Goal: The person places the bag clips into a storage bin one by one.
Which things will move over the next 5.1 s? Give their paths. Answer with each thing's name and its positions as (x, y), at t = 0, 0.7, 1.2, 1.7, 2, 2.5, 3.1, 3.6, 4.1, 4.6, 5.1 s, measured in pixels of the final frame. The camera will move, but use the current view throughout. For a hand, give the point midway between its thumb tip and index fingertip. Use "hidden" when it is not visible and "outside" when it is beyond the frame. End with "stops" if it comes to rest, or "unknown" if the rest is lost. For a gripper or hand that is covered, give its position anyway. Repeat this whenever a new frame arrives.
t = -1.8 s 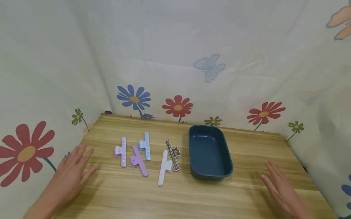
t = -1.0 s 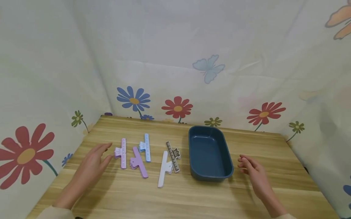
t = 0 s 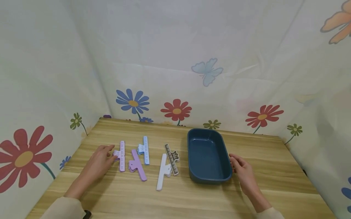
light purple bag clip with lettering: (121, 156) (121, 156) (121, 156) (122, 156) (120, 157) (122, 150) (124, 147) (129, 143) (139, 143) (155, 144) (169, 146)
left hand: (114, 150) (115, 151) (115, 152) (118, 153) (117, 151) (119, 144) (123, 139) (128, 136) (139, 137) (154, 138) (168, 139)

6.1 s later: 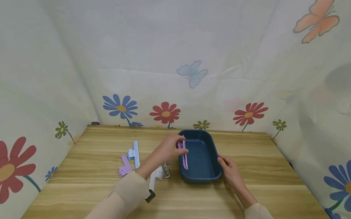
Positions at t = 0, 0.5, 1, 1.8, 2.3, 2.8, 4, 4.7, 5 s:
light purple bag clip with lettering: (184, 151) (194, 154) (201, 154) (211, 157) (211, 163) stops
left hand: (183, 144) (192, 146) (199, 145) (208, 148) (210, 150) (207, 150) (188, 144) (168, 144) (160, 144)

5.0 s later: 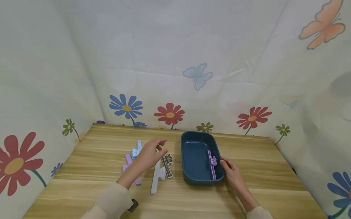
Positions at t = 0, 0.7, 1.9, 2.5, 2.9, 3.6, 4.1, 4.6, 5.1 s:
plain purple bag clip: (129, 165) (129, 165) (129, 165) (129, 165) (133, 169) (132, 169) (131, 171) (130, 166) (128, 156)
left hand: (164, 144) (143, 144) (126, 155) (126, 162) (128, 166) (128, 168) (127, 166) (126, 160) (125, 149)

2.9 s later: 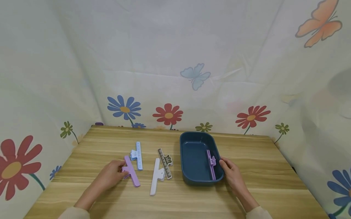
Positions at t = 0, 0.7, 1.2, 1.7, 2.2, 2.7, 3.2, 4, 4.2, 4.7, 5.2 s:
plain purple bag clip: (131, 170) (130, 171) (128, 173) (127, 168) (125, 158) (124, 140) (124, 129) (124, 118) (125, 117) (137, 119) (161, 126)
left hand: (127, 168) (127, 170) (126, 168) (125, 162) (124, 151) (124, 133) (123, 120) (122, 109) (124, 109) (136, 110) (158, 117)

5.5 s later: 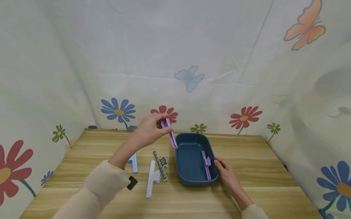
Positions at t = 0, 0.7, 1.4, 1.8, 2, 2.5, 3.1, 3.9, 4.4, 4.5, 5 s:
plain purple bag clip: (170, 131) (188, 141) (200, 151) (201, 154) (202, 157) (203, 162) (200, 166) stops
left hand: (168, 124) (187, 132) (198, 142) (200, 147) (201, 150) (201, 154) (201, 155) (202, 146) (199, 135) (197, 133) (185, 126)

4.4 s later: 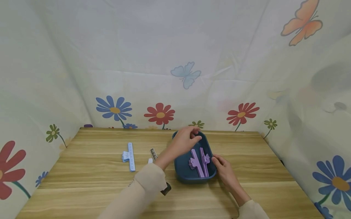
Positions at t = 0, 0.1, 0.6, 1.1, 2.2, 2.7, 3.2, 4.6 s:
left hand: (197, 133) (195, 131) (182, 124) (166, 122) (128, 126) (121, 130) (119, 139) (124, 153)

